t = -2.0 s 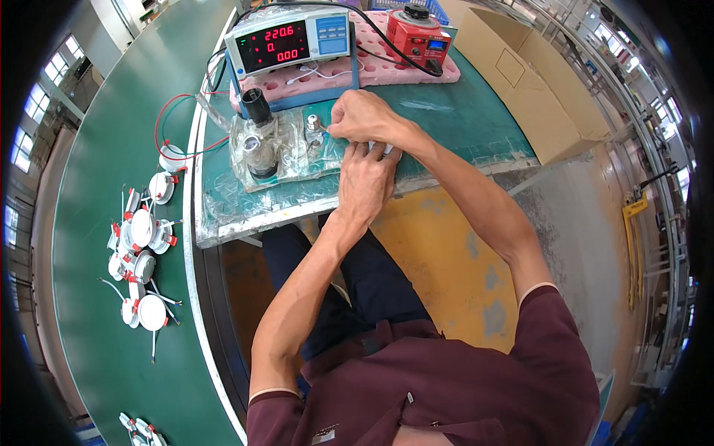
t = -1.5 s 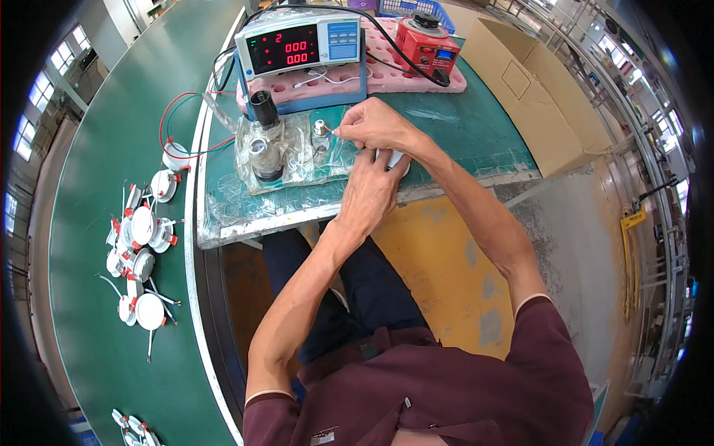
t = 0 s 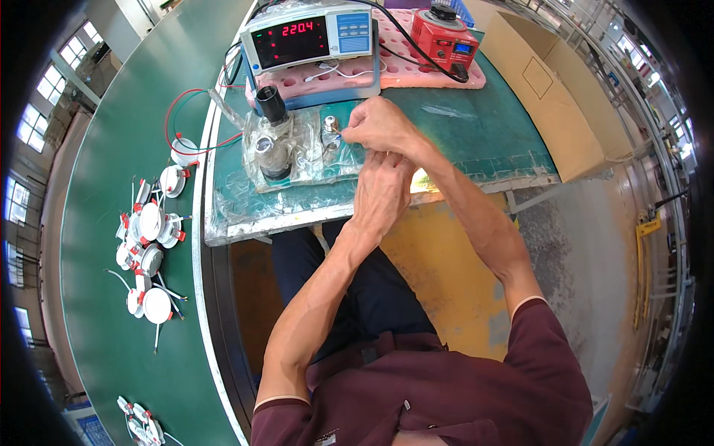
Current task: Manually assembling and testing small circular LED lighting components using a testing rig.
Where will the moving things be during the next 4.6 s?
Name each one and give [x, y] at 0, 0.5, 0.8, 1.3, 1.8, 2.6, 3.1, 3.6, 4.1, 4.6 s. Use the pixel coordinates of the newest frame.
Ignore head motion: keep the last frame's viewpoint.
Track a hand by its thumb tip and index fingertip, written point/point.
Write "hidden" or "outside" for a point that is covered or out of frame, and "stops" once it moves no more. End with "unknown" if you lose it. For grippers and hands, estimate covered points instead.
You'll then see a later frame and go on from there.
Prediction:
left hand: [408, 170]/[412, 157] [412, 172]/[416, 155] [410, 168]/[410, 149] [400, 177]/[415, 158] [399, 178]/[414, 157] [400, 177]/[417, 156] [403, 173]/[416, 152] [403, 174]/[419, 149] [393, 206]/[394, 168] [203, 418]/[188, 421]

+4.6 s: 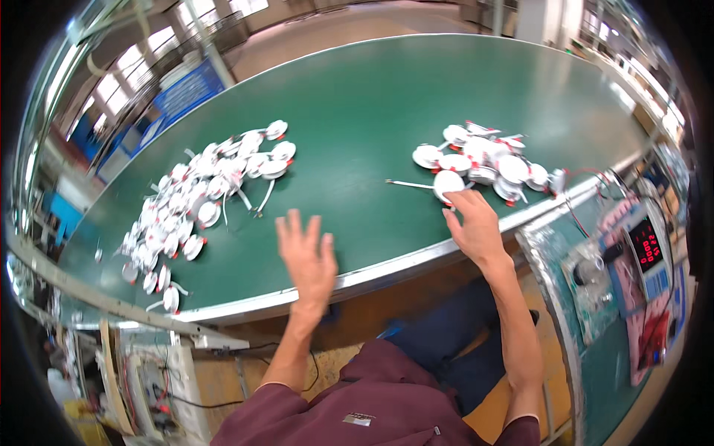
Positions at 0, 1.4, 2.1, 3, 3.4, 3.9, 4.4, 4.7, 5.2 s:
white round LED downlight with red clips: [448, 186] [594, 390] [605, 383] [596, 363] [594, 352] [598, 349] [601, 349] stops
left hand: [325, 237]/[316, 220] [614, 342]/[602, 352] [601, 359]/[618, 352] [573, 372]/[590, 373] [582, 362]/[593, 361] [585, 358]/[599, 356] stops
right hand: [447, 212]/[445, 195] [608, 356]/[604, 354] [621, 363]/[617, 360] [600, 314]/[595, 318] [596, 308]/[597, 308] [596, 307]/[595, 309] [597, 310]/[595, 313] stops

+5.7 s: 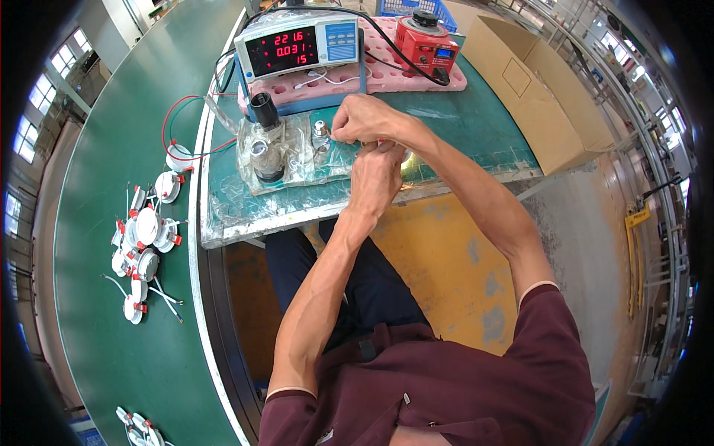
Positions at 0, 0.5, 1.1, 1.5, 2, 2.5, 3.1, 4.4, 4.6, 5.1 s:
white round LED downlight with red clips: [386, 151] [387, 150] [388, 149] [388, 150] [377, 150] [173, 364] outside hidden hidden hidden
white round LED downlight with red clips: [133, 309] [133, 309] [133, 309] [133, 309] [133, 309] [133, 309] [133, 309] [422, 196] [425, 185] [399, 163]
left hand: [392, 162]/[404, 149] [391, 164]/[402, 151] [391, 164]/[404, 144] [390, 166]/[405, 146] [387, 166]/[399, 144] [189, 371]/[177, 365] [213, 381]/[197, 379] [363, 148]/[362, 145] [364, 142]/[374, 120] [368, 193]/[369, 166]
right hand: [343, 137]/[351, 138] [344, 137]/[350, 139] [342, 137]/[348, 137] [343, 137]/[349, 139] [333, 138]/[346, 135] [240, 233]/[237, 226] [109, 280]/[119, 272] [392, 156]/[387, 166] [388, 144]/[386, 156] [396, 114]/[386, 121]

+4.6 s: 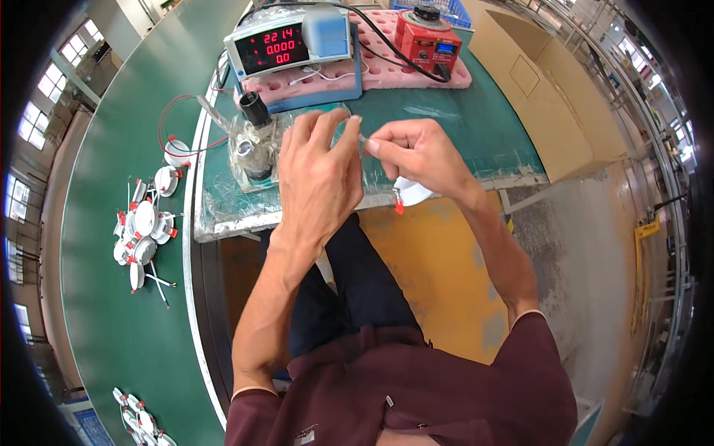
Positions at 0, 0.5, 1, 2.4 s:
white round LED downlight with red clips: [414, 190] [390, 164] [386, 174] [385, 163]
left hand: [347, 144]/[357, 122] [352, 196]/[352, 169] [386, 201]/[395, 177] [386, 186]/[402, 161]
right hand: [372, 147]/[372, 159] [384, 114]/[376, 121] [356, 120]/[354, 121] [328, 134]/[339, 141]

